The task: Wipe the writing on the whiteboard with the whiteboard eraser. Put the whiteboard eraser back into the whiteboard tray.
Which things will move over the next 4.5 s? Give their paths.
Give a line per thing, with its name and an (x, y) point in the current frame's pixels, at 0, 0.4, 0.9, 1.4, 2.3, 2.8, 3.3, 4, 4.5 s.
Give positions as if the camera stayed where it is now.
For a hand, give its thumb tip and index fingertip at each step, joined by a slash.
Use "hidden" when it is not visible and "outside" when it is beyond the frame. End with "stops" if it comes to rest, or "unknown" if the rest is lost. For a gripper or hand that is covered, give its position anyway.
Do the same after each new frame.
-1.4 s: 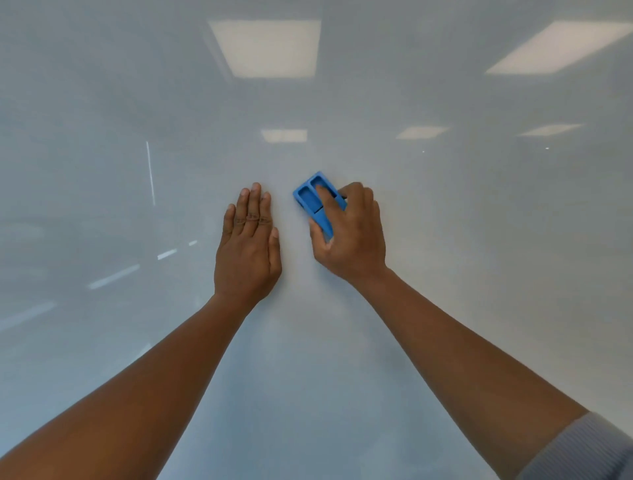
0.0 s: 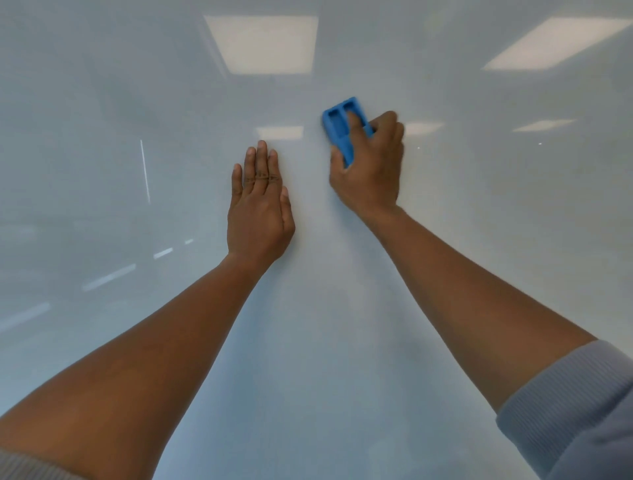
blue whiteboard eraser: (351, 136) (448, 158) (372, 267) (475, 263) (357, 443) outside outside outside outside
left hand: (278, 187)/(266, 149) (283, 194)/(268, 157) (307, 241)/(295, 205) (315, 254)/(301, 219) (339, 421)/(332, 377) outside outside outside outside
right hand: (338, 150)/(357, 119) (429, 167)/(455, 141) (358, 278)/(366, 247) (456, 270)/(484, 246) (344, 464)/(332, 436) outside outside outside outside

